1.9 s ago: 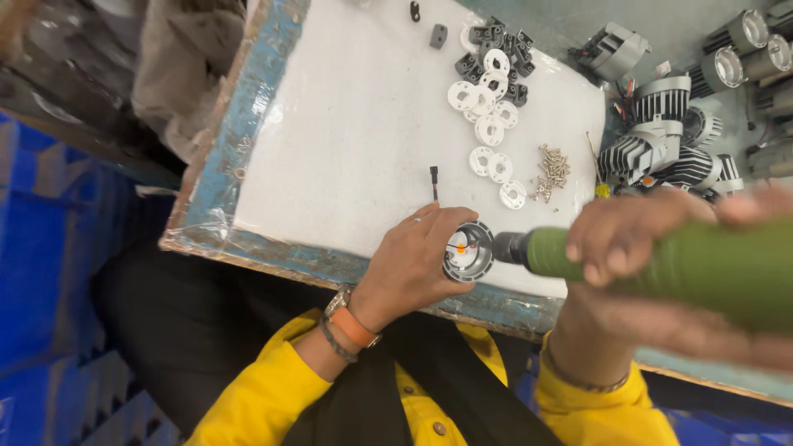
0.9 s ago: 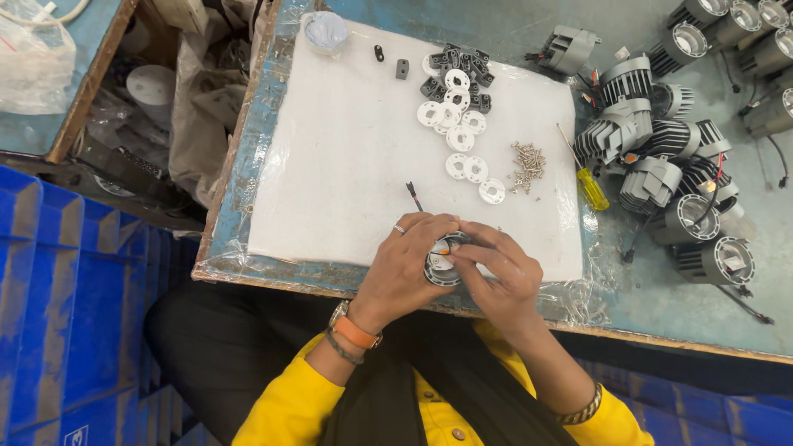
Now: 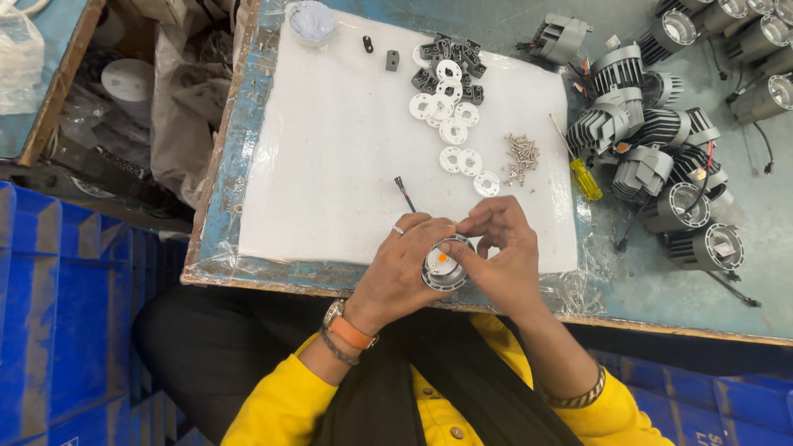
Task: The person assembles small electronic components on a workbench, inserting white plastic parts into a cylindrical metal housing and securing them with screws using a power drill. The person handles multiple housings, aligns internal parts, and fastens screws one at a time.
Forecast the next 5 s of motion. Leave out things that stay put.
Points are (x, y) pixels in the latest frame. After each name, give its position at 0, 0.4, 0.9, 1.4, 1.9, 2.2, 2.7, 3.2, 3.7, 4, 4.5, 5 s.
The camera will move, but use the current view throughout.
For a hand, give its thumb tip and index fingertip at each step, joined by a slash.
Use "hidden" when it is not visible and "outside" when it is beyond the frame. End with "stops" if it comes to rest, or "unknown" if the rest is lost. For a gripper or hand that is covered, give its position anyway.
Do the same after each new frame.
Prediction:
left hand: (453, 284)/(451, 227) (453, 281)/(448, 226) (452, 284)/(451, 231) (451, 280)/(442, 231) (457, 294)/(442, 235) (458, 290)/(439, 233) (458, 292)/(440, 236) (458, 295)/(447, 239) (440, 268)/(440, 241) (436, 260)/(439, 242) (433, 270)/(438, 246) (431, 273)/(434, 237)
right hand: (443, 246)/(473, 218) (449, 244)/(460, 218) (446, 250)/(460, 230) (440, 253)/(453, 225) (439, 252)/(453, 225) (440, 255)/(451, 217) (439, 261)/(453, 217) (437, 260)/(446, 229) (460, 260)/(460, 238) (455, 264)/(453, 242) stops

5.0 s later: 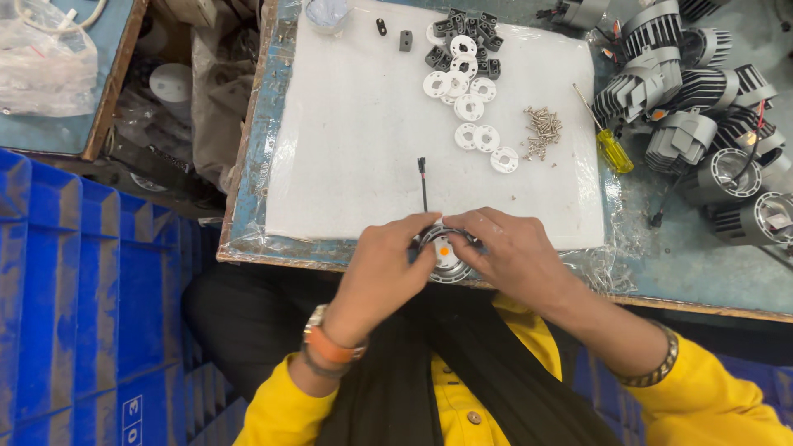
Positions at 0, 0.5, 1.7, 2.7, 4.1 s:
grey finned lamp housing with LED and cable: (446, 253) (466, 272) (435, 212) (429, 207) (423, 211)
left hand: (432, 251)/(435, 215) (484, 296)/(467, 231) (448, 244)/(444, 182) (453, 235)/(451, 207) (446, 245)/(444, 214)
right hand: (453, 241)/(452, 222) (522, 209)/(488, 209) (463, 210)/(463, 191) (460, 284)/(455, 273) (491, 257)/(471, 239)

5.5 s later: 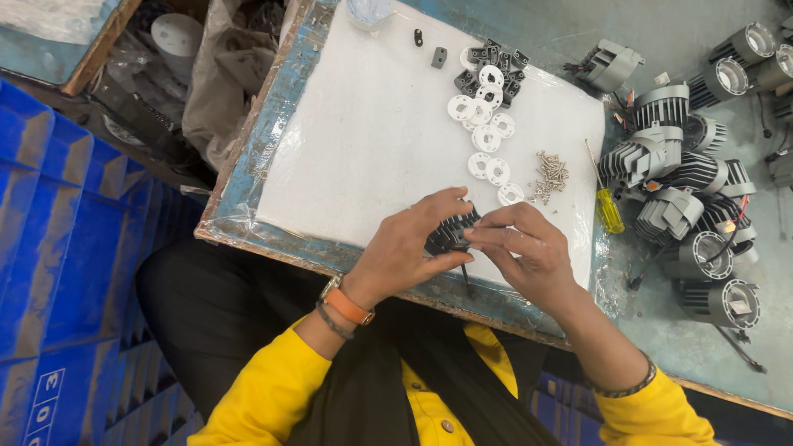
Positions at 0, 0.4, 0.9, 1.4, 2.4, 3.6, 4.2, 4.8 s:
grey finned lamp housing with LED and cable: (451, 232) (457, 236) (462, 241) (460, 242) (460, 237) stops
small grey cable clamp plate: (461, 235) (468, 251) (477, 262) (475, 261) (472, 255) (473, 260) (473, 256) (472, 251)
small silver screw: hidden hidden hidden hidden (565, 174) (479, 249) hidden hidden
left hand: (467, 261)/(463, 207) (472, 263)/(467, 252) (478, 265)/(465, 254) (480, 266)/(463, 258) (482, 260)/(467, 254) (471, 262)/(452, 257) (468, 260)/(449, 256) (464, 255)/(448, 251)
right hand: (476, 243)/(470, 230) (481, 258)/(477, 250) (496, 266)/(504, 245) (492, 271)/(504, 254) (566, 182)/(575, 173) (491, 256)/(485, 250) outside outside/(717, 182)

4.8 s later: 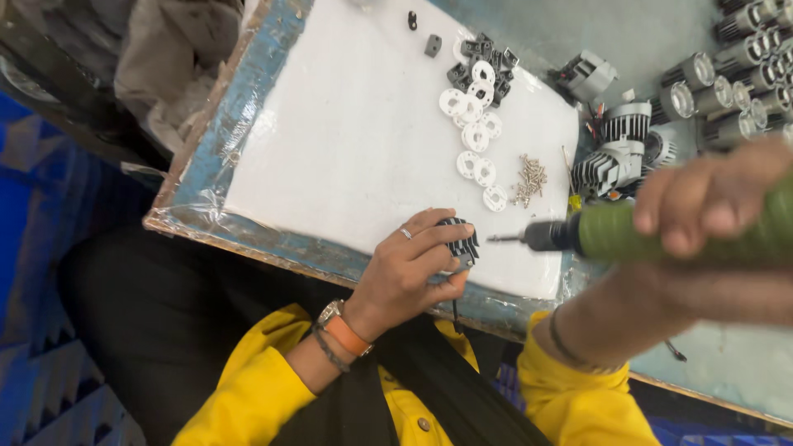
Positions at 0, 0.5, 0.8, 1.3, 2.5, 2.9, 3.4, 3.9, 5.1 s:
grey finned lamp housing with LED and cable: (455, 244) (456, 246) (456, 247) (456, 246) (448, 245) (436, 251) (446, 238) stops
green electric screwdriver: (682, 227) (664, 272) (664, 276) (661, 299) (721, 277) (784, 213) outside (695, 249) (669, 295)
left hand: (459, 271)/(445, 267) (462, 272)/(446, 270) (463, 272)/(447, 270) (462, 273)/(446, 269) (469, 277)/(462, 256) (487, 294)/(483, 247) (531, 153)/(531, 144) (545, 157)/(536, 158) (456, 259)/(455, 253)
right hand: outside/(721, 224) outside/(697, 291) outside/(687, 293) outside/(685, 301) outside/(775, 235) outside/(764, 190) outside/(768, 199) outside/(732, 222) (782, 316)/(731, 316)

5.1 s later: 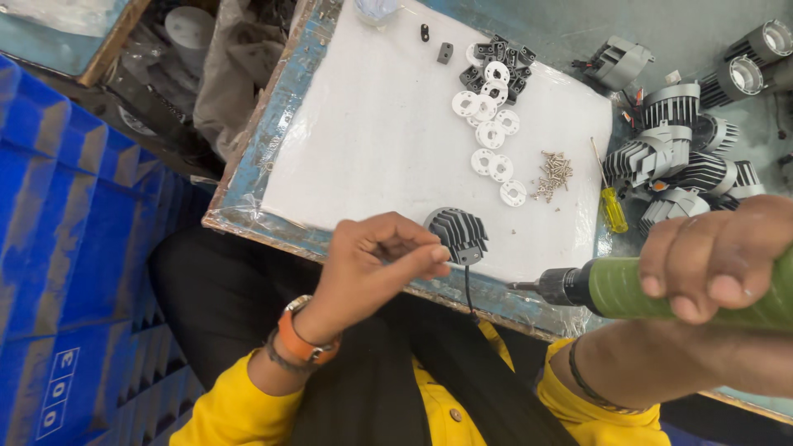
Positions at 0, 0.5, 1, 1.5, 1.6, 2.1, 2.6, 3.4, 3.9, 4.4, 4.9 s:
grey finned lamp housing with LED and cable: (456, 234) (456, 234) (456, 234) (452, 239) (453, 241) (455, 251) (464, 255) (460, 240) outside outside hidden
green electric screwdriver: (688, 289) (707, 317) (692, 318) (682, 285) (669, 281) (658, 307) (636, 333) outside stops
small grey cable clamp plate: (470, 255) (470, 255) (470, 255) (464, 261) (463, 263) (458, 269) (465, 271) (473, 254) hidden hidden hidden
small silver screw: (446, 263) (459, 300) (458, 306) (460, 273) (456, 273) (452, 275) (461, 275) hidden hidden hidden hidden
left hand: (439, 250)/(440, 245) (452, 301)/(446, 292) (451, 310)/(449, 299) (460, 305)/(458, 272) (459, 301)/(456, 270) (438, 297)/(463, 247) (445, 282)/(465, 228) (476, 267)/(498, 217) (559, 317)/(605, 274) (507, 287)/(514, 229) (513, 282)/(516, 231)
right hand: (792, 305)/(741, 307) outside outside/(776, 357) outside/(692, 311) outside/(692, 289) outside/(662, 287) (669, 360)/(664, 367) (603, 238)/(578, 183) outside outside (737, 280)/(742, 242)

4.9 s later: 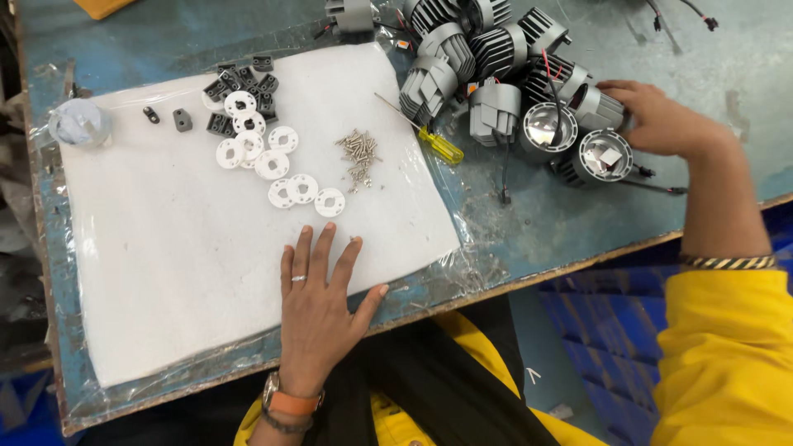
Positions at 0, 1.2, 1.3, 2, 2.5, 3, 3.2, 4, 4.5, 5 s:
grey cylindrical lamp housing with wires: (598, 108) (691, 115) (717, 111) outside (366, 408) (398, 422) (396, 410) (311, 346) (269, 292) (230, 277)
left hand: (383, 287)/(356, 241) (380, 298)/(360, 255) (388, 299)/(367, 250) (410, 423)/(326, 322) outside/(334, 365) outside/(367, 395) outside/(364, 379) (368, 353)/(296, 281) (318, 269)/(269, 232) (279, 250)/(271, 229)
right hand: (607, 129)/(590, 91) (735, 113)/(743, 77) (755, 117)/(751, 79) (407, 348)/(419, 290) (423, 281)/(395, 270) (412, 299)/(389, 291) (411, 297)/(388, 289) (373, 256)/(348, 242) (316, 281)/(305, 247) (321, 257)/(298, 258)

